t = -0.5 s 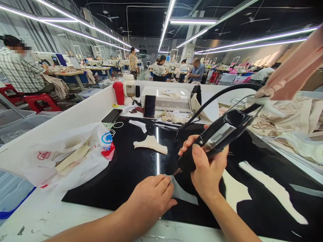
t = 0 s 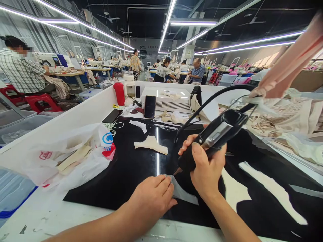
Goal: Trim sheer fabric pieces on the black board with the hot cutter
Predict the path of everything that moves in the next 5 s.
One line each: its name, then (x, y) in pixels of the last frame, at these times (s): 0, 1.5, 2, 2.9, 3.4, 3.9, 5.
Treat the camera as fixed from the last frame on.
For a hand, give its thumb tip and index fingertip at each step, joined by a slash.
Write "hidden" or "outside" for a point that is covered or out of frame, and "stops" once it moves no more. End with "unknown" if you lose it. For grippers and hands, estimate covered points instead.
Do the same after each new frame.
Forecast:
black electric hot cutter: (215, 136) (245, 151) (248, 152) (260, 158) (250, 156) (262, 158) (277, 164)
sheer grey fabric piece: (175, 188) (176, 188) (175, 187) (180, 190) (181, 192) (180, 190) (173, 181)
left hand: (180, 202)/(174, 186) (178, 201)/(173, 188) (175, 198)/(174, 189) (180, 195)/(181, 189) (181, 201)/(184, 194) (180, 202)/(185, 195) (193, 217)/(193, 205)
right hand: (190, 142)/(202, 136) (215, 154)/(227, 138) (220, 156)/(230, 153) (229, 160)/(238, 160) (222, 160)/(232, 161) (229, 162)/(239, 161) (237, 166)/(246, 163)

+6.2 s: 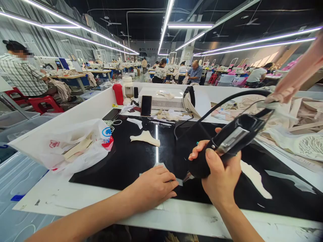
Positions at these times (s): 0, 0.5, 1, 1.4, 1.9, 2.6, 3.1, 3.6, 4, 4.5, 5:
black electric hot cutter: (229, 142) (232, 145) (232, 144) (202, 138) (186, 139) (175, 139) (169, 137) stops
sheer grey fabric piece: (163, 168) (163, 168) (165, 173) (159, 173) (157, 173) (157, 176) (157, 176) (155, 177) (155, 176) (155, 177) (152, 177)
left hand: (176, 195)/(178, 186) (177, 195)/(178, 186) (162, 187)/(167, 179) (142, 182)/(146, 174) (144, 182)/(145, 179) (145, 182)/(145, 180) (144, 184)/(146, 180) (140, 183)/(144, 179) (139, 188)/(143, 184) (141, 189)/(145, 185) (136, 181)/(140, 181)
right hand: (204, 147)/(214, 136) (205, 151)/(218, 134) (204, 148)/(216, 132) (180, 146)/(189, 134) (166, 144)/(175, 133) (156, 143)/(166, 135) (152, 144)/(163, 133) stops

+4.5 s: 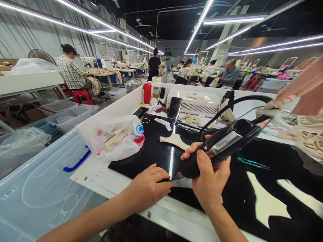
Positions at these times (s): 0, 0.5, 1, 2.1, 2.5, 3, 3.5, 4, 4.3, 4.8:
black electric hot cutter: (220, 145) (222, 146) (216, 148) (245, 144) (251, 143) (247, 140) (244, 141) (243, 142) (246, 146) (242, 146)
sheer grey fabric piece: (186, 182) (184, 182) (184, 183) (190, 180) stops
left hand: (170, 190)/(173, 188) (167, 182)/(170, 183) (169, 186)/(174, 179) (177, 180)/(174, 181) (180, 183)/(191, 174) (181, 192)/(193, 175) (182, 198)/(194, 173) (183, 201)/(194, 172) (182, 200)/(194, 174) (182, 195)/(194, 174)
right hand: (196, 148)/(206, 139) (198, 150)/(208, 139) (195, 150)/(204, 140) (215, 144)/(228, 140) (219, 142)/(235, 138) (217, 140)/(233, 136) (214, 140)/(231, 137) (213, 141)/(230, 137) (215, 143)/(230, 139) (212, 145)/(226, 140)

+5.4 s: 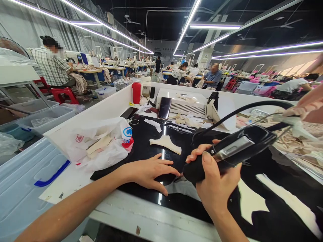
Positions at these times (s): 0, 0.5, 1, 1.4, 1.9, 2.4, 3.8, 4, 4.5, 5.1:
black electric hot cutter: (230, 150) (225, 152) (216, 156) (229, 157) (234, 156) (252, 149) (250, 155) (253, 155) (245, 157) (250, 165)
sheer grey fabric piece: (183, 187) (181, 187) (176, 188) (176, 182) (174, 178) (176, 180) (177, 182) stops
left hand: (170, 197)/(182, 178) (169, 200)/(181, 179) (168, 203)/(183, 176) (169, 199)/(171, 187) (162, 175)/(163, 177) (164, 171)/(169, 174) (176, 211)/(188, 186) (176, 211)/(188, 186) (177, 211)/(188, 186) (177, 212)/(187, 188)
right hand: (202, 149)/(215, 144) (197, 153)/(210, 145) (190, 155)/(201, 146) (201, 154)/(213, 146) (205, 153)/(219, 146) (220, 148)/(235, 143) (219, 152)/(234, 148) (220, 153)/(233, 147) (215, 155)/(228, 150) (215, 163)/(229, 154)

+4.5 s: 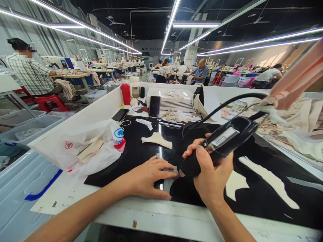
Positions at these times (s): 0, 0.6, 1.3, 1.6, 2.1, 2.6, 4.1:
black electric hot cutter: (220, 143) (222, 149) (224, 158) (220, 160) (231, 151) (234, 142) (220, 146)
left hand: (171, 202)/(180, 178) (171, 202)/(179, 179) (171, 203)/(180, 179) (172, 205)/(179, 179) (171, 192)/(174, 174) (170, 184)/(169, 179) (165, 199)/(176, 183)
right hand: (195, 144)/(207, 138) (195, 151)/(207, 142) (196, 160)/(206, 149) (193, 160)/(203, 150) (204, 152)/(217, 144) (211, 142)/(224, 137) (196, 149)/(207, 140)

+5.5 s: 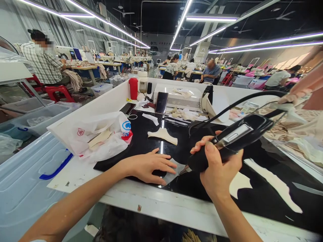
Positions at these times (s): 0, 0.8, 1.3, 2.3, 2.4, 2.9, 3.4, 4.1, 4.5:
black electric hot cutter: (231, 139) (231, 138) (239, 143) (229, 151) (229, 151) (225, 150) (222, 150) stops
sheer grey fabric piece: (174, 169) (174, 169) (175, 169) (174, 164) (174, 164) stops
left hand: (165, 187)/(180, 177) (166, 182)/(179, 178) (166, 184)/(167, 186) (166, 185)/(167, 185) (166, 184)/(166, 185) (166, 181)/(166, 183) (166, 179)/(168, 184) (167, 180)/(167, 180) (168, 179)/(168, 178)
right hand: (205, 140)/(217, 133) (204, 140)/(217, 132) (209, 144)/(221, 136) (199, 150)/(212, 143) (199, 150)/(212, 143) (197, 150)/(208, 141) (194, 151)/(208, 143) stops

